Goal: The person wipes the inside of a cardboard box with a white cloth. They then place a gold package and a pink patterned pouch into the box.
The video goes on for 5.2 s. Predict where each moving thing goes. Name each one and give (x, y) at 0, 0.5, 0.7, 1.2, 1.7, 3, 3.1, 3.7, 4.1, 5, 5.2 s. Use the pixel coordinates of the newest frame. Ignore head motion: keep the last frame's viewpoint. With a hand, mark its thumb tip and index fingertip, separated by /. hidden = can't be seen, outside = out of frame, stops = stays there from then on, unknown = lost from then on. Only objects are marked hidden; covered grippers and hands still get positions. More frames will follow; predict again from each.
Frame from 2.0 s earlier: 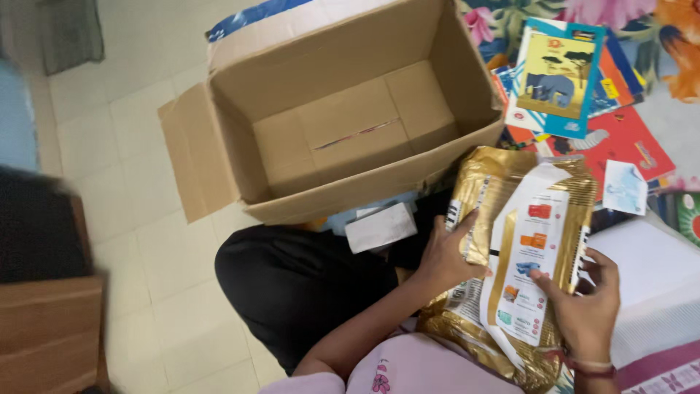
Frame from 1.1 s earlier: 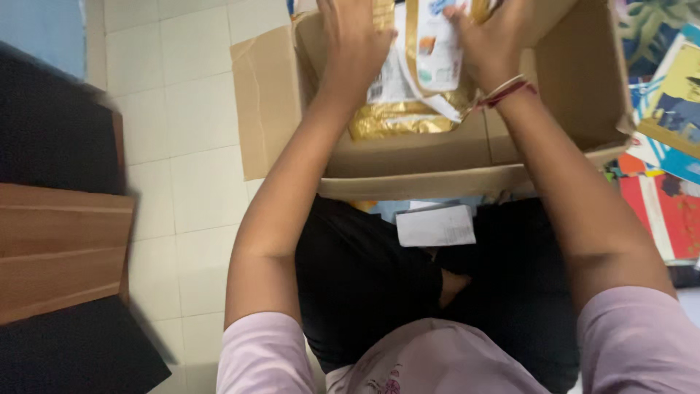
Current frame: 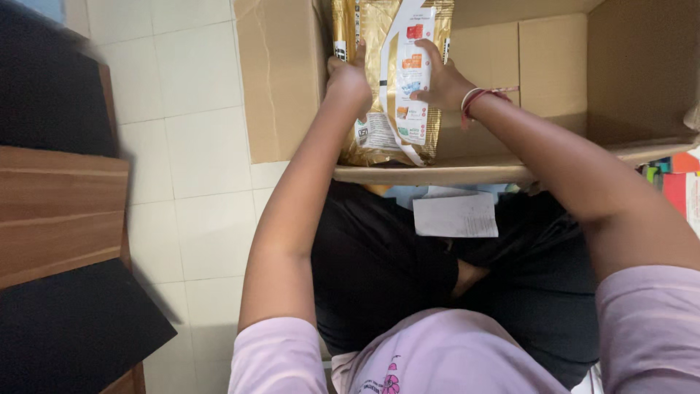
gold paper package: (392, 77) (391, 77) (391, 81) (385, 78) (375, 81) (375, 81) (373, 82) (376, 80) (380, 85) stops
left hand: (358, 123)/(362, 47) (356, 117)/(357, 58) (354, 117)/(358, 67) (357, 106)/(361, 79) (386, 160)/(390, 154) (417, 169)/(414, 168) (416, 168)/(413, 168) (391, 169)/(387, 166) (393, 160)/(392, 158) (354, 138)/(356, 136) (360, 132)/(354, 130)
right hand: (415, 99)/(420, 44) (413, 79)/(421, 43) (422, 43)/(442, 20) (413, 43)/(449, 8) (394, 50)/(421, 14) (374, 62)/(366, 36) (365, 56)/(361, 21) (391, 37)/(396, 24) (396, 52)/(403, 44) (401, 128)/(395, 106) (400, 133)/(396, 104)

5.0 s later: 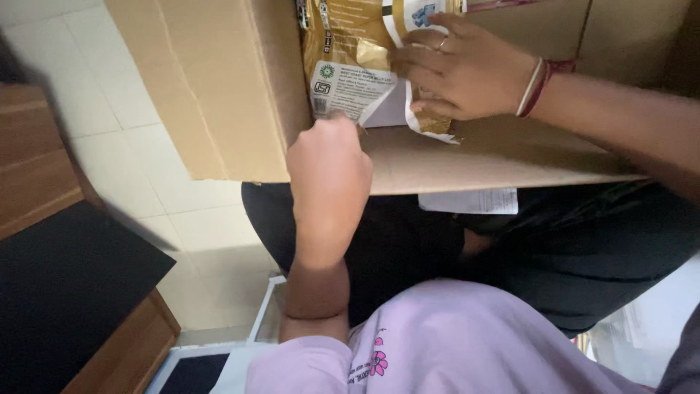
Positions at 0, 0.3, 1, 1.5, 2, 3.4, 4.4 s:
gold paper package: (377, 44) (374, 39) (376, 32) (376, 7) outside outside outside
pink patterned pouch: (662, 312) (662, 312) (662, 312) (662, 312) (662, 312) (662, 312) outside
left hand: (344, 143)/(345, 139) (352, 132)/(342, 127) (409, 159)/(381, 156) (448, 136)/(433, 117) (454, 128)/(432, 115) (435, 99)/(412, 85) (349, 59)/(407, 13)
right hand: (414, 107)/(406, 68) (412, 105)/(406, 55) (409, 85)/(382, 52) outside outside outside outside

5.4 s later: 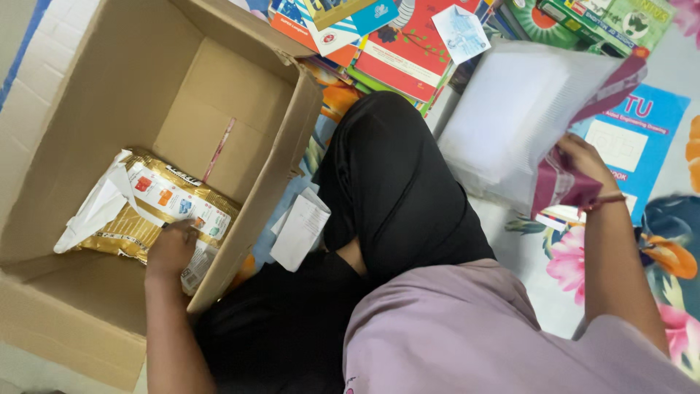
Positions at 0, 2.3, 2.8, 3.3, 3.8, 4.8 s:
gold paper package: (151, 213) (159, 264) stops
pink patterned pouch: (530, 126) (543, 119) (542, 119) (451, 110) (356, 204) (373, 210)
teal pouch with yellow trim: hidden (690, 166) (608, 146) (606, 175) stops
left hand: (192, 230)/(191, 222) (502, 200)/(489, 156) (495, 195)/(475, 149) (470, 196)/(445, 152) (346, 300)/(327, 276) (351, 303)/(329, 281)
right hand: (557, 137)/(547, 136) outside (560, 110)/(543, 124) (472, 113)/(471, 118) (344, 216)/(335, 207) (366, 230)/(353, 224)

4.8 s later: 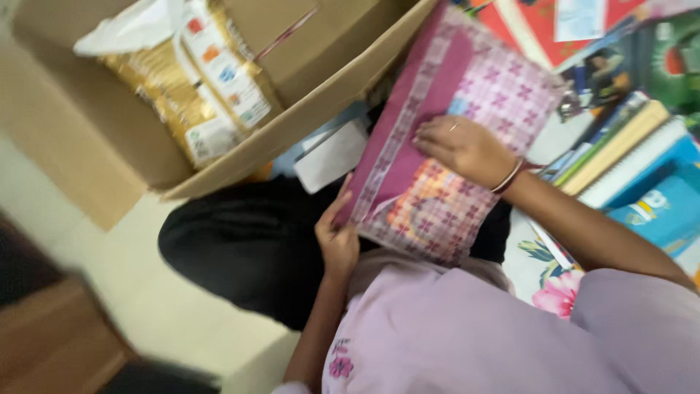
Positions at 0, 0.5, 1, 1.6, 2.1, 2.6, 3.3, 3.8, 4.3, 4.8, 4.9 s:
pink patterned pouch: (448, 137) (445, 143) (442, 143) (454, 139) (461, 143) (459, 139) (462, 144) (463, 142) (464, 143) (456, 147) (455, 145)
left hand: (357, 223)/(349, 192) (333, 167)/(361, 148) (340, 152)/(387, 139) (346, 159)/(403, 147) (358, 159)/(418, 149) (357, 158)/(415, 149) (366, 148)/(417, 145) (374, 150)/(416, 150) (372, 157)/(408, 159) (373, 151)/(404, 150) (371, 147)/(397, 143)
right hand: (427, 155)/(417, 142) (426, 163)/(415, 148) (426, 160)/(418, 147) (445, 153)/(441, 136) (448, 161)/(444, 149) (447, 160)/(444, 152) (448, 163)/(445, 151) (452, 159)/(440, 142) (450, 160)/(443, 146) (462, 150)/(463, 129) (465, 143)/(474, 121)

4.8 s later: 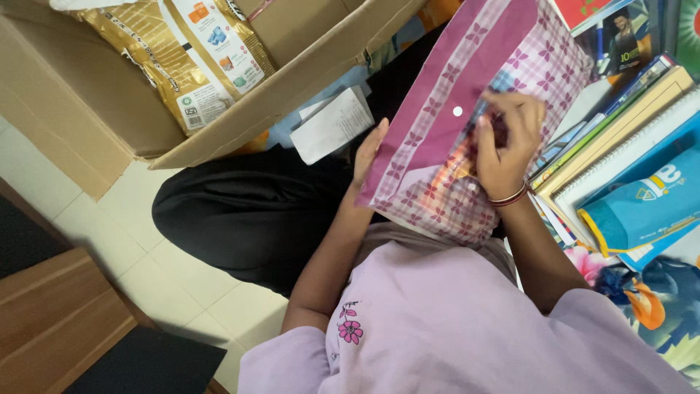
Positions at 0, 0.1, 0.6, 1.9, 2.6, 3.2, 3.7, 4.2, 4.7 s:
pink patterned pouch: (476, 120) (475, 118) (480, 116) (472, 154) (473, 133) (501, 129) (495, 103) stops
folded white papers: (331, 125) (331, 125) (357, 116) (447, 116) hidden hidden hidden hidden hidden
left hand: (384, 120)/(417, 120) (381, 116)/(410, 112) (353, 126)/(340, 79) (417, 136)/(410, 90) (379, 145)/(372, 123) (406, 179)/(410, 173) (471, 184)/(470, 165) (494, 187)/(474, 159) (424, 125)/(422, 105)
right hand: (482, 124)/(485, 100) (487, 116)/(499, 91) (462, 106)/(473, 68) (535, 146)/(523, 149) (462, 149)/(452, 95) (480, 144)/(564, 88) (483, 99)/(536, 34) (492, 110)/(510, 80) (467, 125)/(486, 120)

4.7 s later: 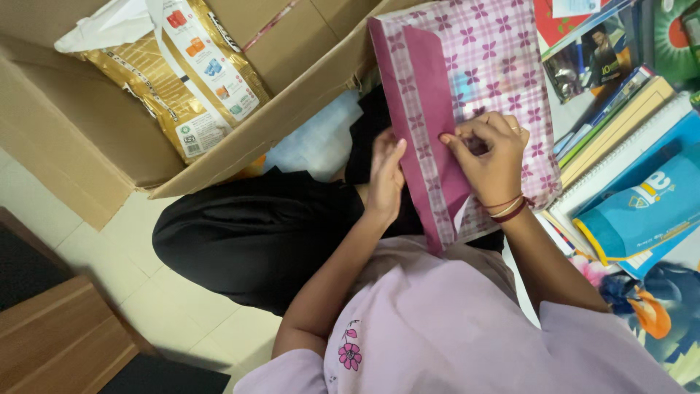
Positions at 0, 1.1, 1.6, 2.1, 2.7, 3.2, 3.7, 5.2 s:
pink patterned pouch: (468, 118) (475, 126) (475, 128) (481, 124) (477, 130) (462, 137) (451, 135) (440, 133)
left hand: (402, 143)/(400, 125) (436, 149)/(444, 131) (434, 152)/(445, 138) (446, 166)/(449, 132) (435, 152)/(432, 159) (415, 172)/(415, 163) (409, 155)/(414, 145) (401, 161)/(405, 155)
right hand: (441, 142)/(457, 136) (452, 139)/(465, 133) (455, 136)/(465, 124) (460, 130)/(475, 107) (453, 148)/(471, 128) (443, 163)/(448, 154) (434, 154)/(443, 143) (427, 165)/(433, 158)

